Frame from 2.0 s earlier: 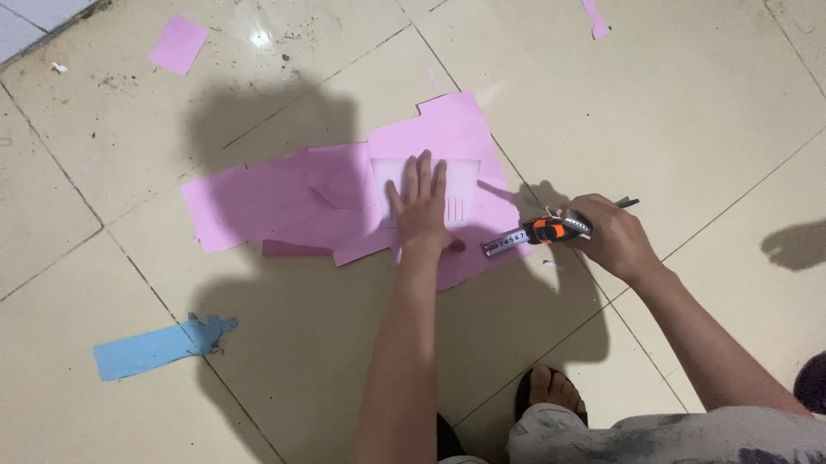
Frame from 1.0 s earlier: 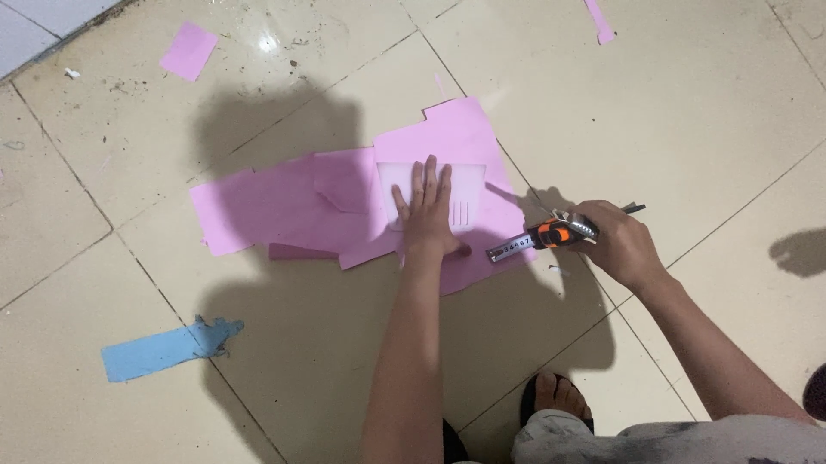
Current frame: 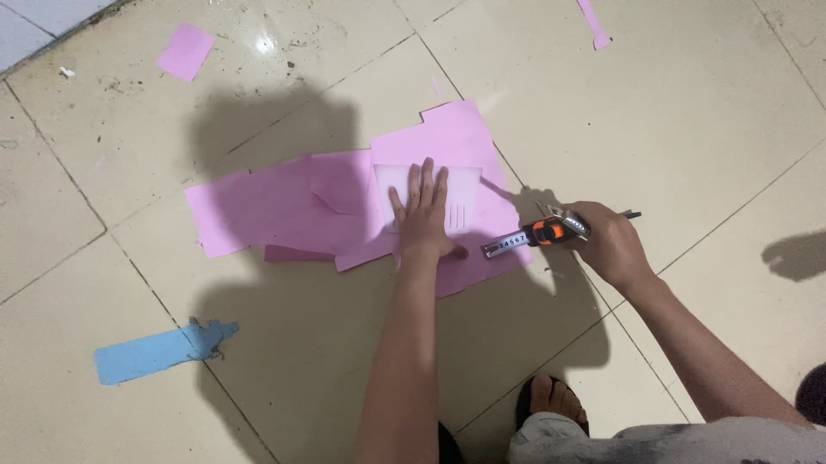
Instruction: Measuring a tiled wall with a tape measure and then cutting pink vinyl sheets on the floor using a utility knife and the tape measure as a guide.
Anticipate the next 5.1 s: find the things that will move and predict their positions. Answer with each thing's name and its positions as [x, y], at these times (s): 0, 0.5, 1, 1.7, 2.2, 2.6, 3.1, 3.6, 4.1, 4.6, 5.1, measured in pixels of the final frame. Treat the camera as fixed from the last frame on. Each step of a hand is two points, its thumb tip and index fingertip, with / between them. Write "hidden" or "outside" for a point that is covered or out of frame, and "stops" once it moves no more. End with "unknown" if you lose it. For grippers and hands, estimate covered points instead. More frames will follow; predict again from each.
white slotted plastic scraper: [429, 200] [428, 200] [429, 199] [429, 197] [431, 197] [423, 199] [437, 215] [423, 281] [421, 261] [430, 271] [432, 270]
black and orange tape measure: [551, 231] [550, 230] [554, 227] [552, 227] [553, 227] [553, 228] [553, 228] [553, 228] [544, 230] [541, 224] [536, 223]
silver utility knife: [574, 223] [574, 221] [578, 218] [575, 220] [579, 219] [553, 272] [505, 299] [614, 243] [594, 217] [589, 213] [583, 211]
left hand: [450, 245]/[442, 167] [442, 247]/[440, 168] [443, 244]/[440, 167] [450, 245]/[441, 165] [455, 244]/[442, 164] [446, 206]/[438, 166] [428, 183]/[424, 180] [406, 288]/[371, 265] [453, 267]/[419, 228] [456, 271]/[420, 237] [458, 266]/[423, 234]
right hand: [567, 247]/[564, 212] [562, 249]/[563, 211] [569, 245]/[567, 208] [564, 246]/[564, 212] [561, 249]/[567, 213] [530, 286]/[539, 278] [504, 311]/[499, 277] [574, 247]/[588, 242] [545, 244]/[565, 220] [551, 239]/[563, 219] [549, 236]/[555, 212]

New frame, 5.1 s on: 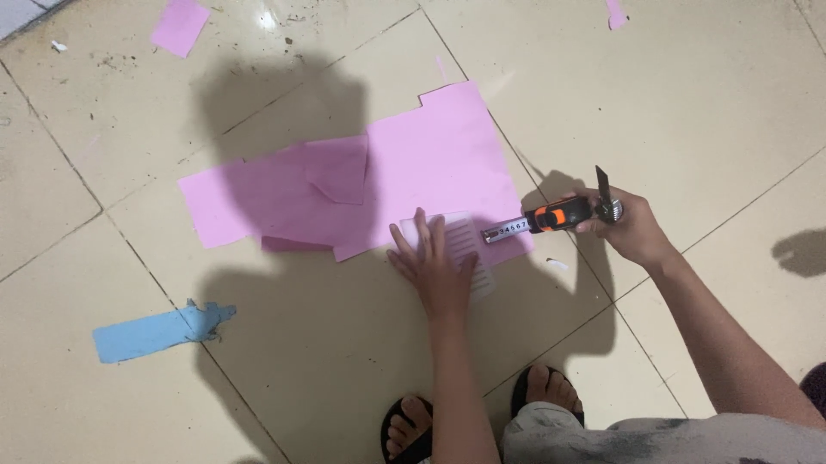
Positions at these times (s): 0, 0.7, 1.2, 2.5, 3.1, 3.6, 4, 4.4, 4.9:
left hand: [474, 254]/[441, 219] [480, 257]/[453, 218] [476, 254]/[451, 215] [472, 293]/[463, 275] [478, 278]/[457, 218] [478, 274]/[461, 218] [480, 273]/[461, 217] stops
right hand: [572, 230]/[580, 206] [564, 227]/[583, 212] [566, 232]/[585, 217] [568, 239]/[588, 221] [565, 239]/[586, 219] [562, 239]/[582, 224] [564, 237]/[584, 222] [564, 236]/[583, 220] [578, 234]/[586, 215]

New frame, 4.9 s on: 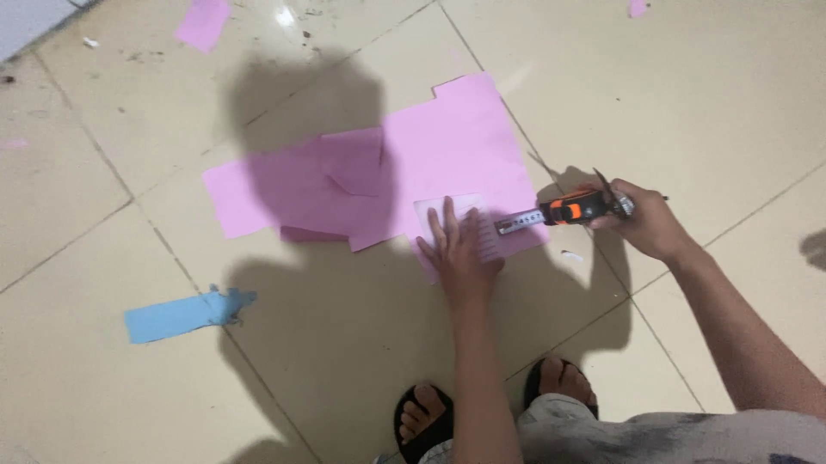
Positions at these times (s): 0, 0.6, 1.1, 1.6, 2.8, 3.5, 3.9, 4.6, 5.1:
black and orange tape measure: [574, 208] [572, 203] [575, 206] [574, 205] [620, 175] stops
silver utility knife: [617, 201] [617, 197] [618, 200] [618, 202] [669, 184] [510, 252] [508, 251] [497, 249] [495, 256]
left hand: [496, 261]/[476, 208] [500, 262]/[478, 209] [496, 259]/[478, 206] [494, 261]/[476, 207] [490, 259]/[474, 205] [469, 232]/[467, 205] [467, 239]/[465, 206] [465, 232]/[465, 211] [462, 228]/[463, 215]
right hand: [591, 226]/[599, 206] [593, 221]/[593, 196] [593, 223]/[592, 196] [585, 223]/[601, 208] [628, 192]/[667, 160] [506, 263]/[513, 250] [501, 260]/[510, 251] [494, 259]/[502, 259] [490, 272]/[497, 265]

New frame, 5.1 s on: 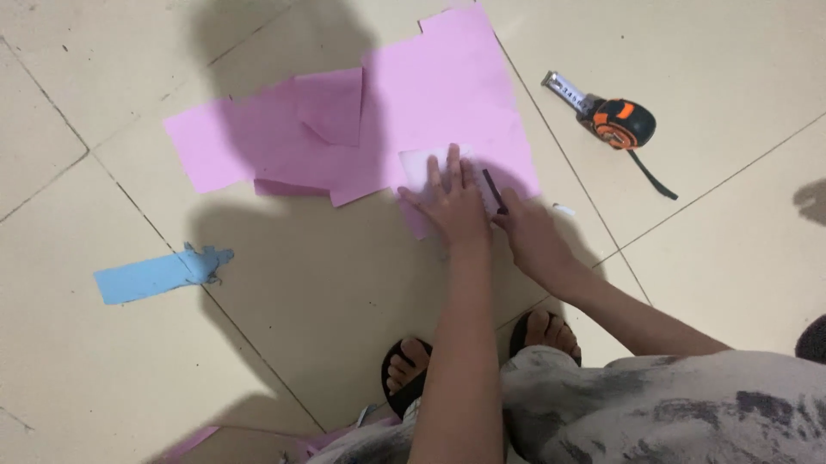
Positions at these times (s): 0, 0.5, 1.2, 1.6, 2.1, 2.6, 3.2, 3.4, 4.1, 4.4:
white slotted plastic scraper: [449, 189] [444, 180] [456, 180] stops
silver utility knife: [499, 202] [516, 235] [552, 157] [546, 157] [574, 151] [573, 158] [566, 158] [566, 155] [560, 161] [556, 165]
left hand: [465, 178]/[466, 163] [462, 179]/[463, 148] [481, 198]/[473, 151] [490, 198]/[481, 151] stops
right hand: [494, 220]/[502, 213] [514, 252]/[518, 233] [537, 161]/[540, 159] [538, 164]/[543, 160] [558, 154]/[565, 158] [554, 181]/[570, 161] [544, 176]/[559, 160] [546, 176]/[559, 161] [534, 177]/[554, 161] [532, 178]/[548, 162]

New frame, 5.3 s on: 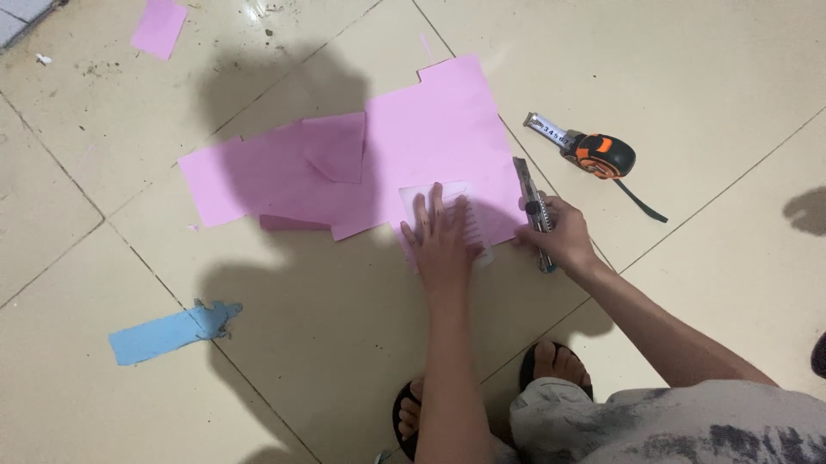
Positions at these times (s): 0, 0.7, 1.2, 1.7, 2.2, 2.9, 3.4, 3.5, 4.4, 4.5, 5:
silver utility knife: [534, 214] [533, 211] [537, 209] [511, 239] [506, 234] [508, 228] [499, 232] [498, 235] [487, 229] [487, 229] [486, 241]
left hand: [476, 249]/[463, 198] [476, 247]/[461, 198] [478, 247]/[462, 197] [476, 246]/[459, 199] [474, 247]/[458, 198] [472, 246]/[456, 197] [473, 245]/[457, 197] [473, 246]/[458, 197] [470, 246]/[454, 198] [469, 246]/[455, 198] [458, 238]/[454, 200]
right hand: [510, 232]/[526, 209] [507, 230]/[523, 207] [515, 232]/[534, 204] [510, 252]/[508, 217] [506, 247]/[502, 210] [501, 244]/[500, 209] [495, 244]/[491, 210] [493, 241]/[490, 209] [490, 256]/[488, 216] [491, 255]/[490, 217] [496, 268]/[490, 232]

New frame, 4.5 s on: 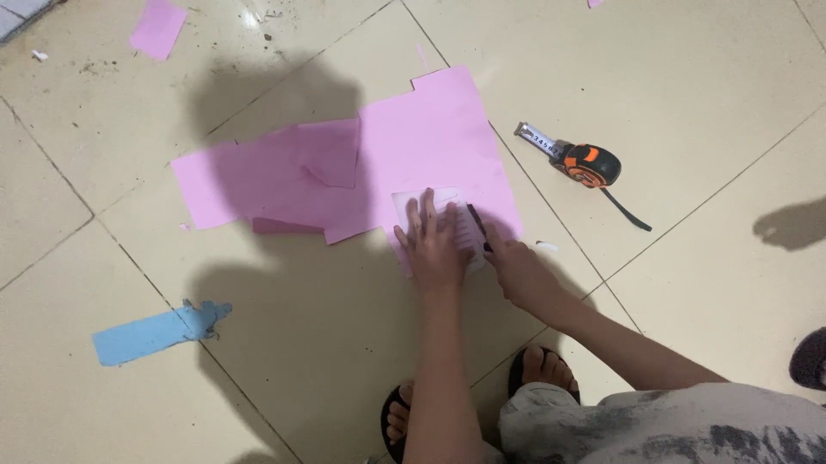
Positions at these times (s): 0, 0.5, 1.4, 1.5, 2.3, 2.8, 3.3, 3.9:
black and orange tape measure: [590, 165] [590, 165] [590, 165] [590, 165] [590, 165] [578, 188] [528, 234] [526, 230]
silver utility knife: [485, 237] [484, 249] [494, 274] [500, 276] [627, 153] [625, 205] [566, 266] [564, 261]
left hand: [467, 254]/[454, 206] [456, 245]/[453, 208] [461, 248]/[446, 203] [462, 247]/[448, 202] [442, 226]/[439, 216] [447, 232]/[446, 213] [471, 256]/[447, 212] [469, 256]/[447, 214]
right hand: [489, 264]/[488, 225] [493, 277]/[488, 240] [503, 302]/[496, 255] [501, 290]/[499, 251] [576, 187]/[618, 149] [561, 218]/[608, 209] [518, 267]/[559, 272] [519, 259]/[557, 262]

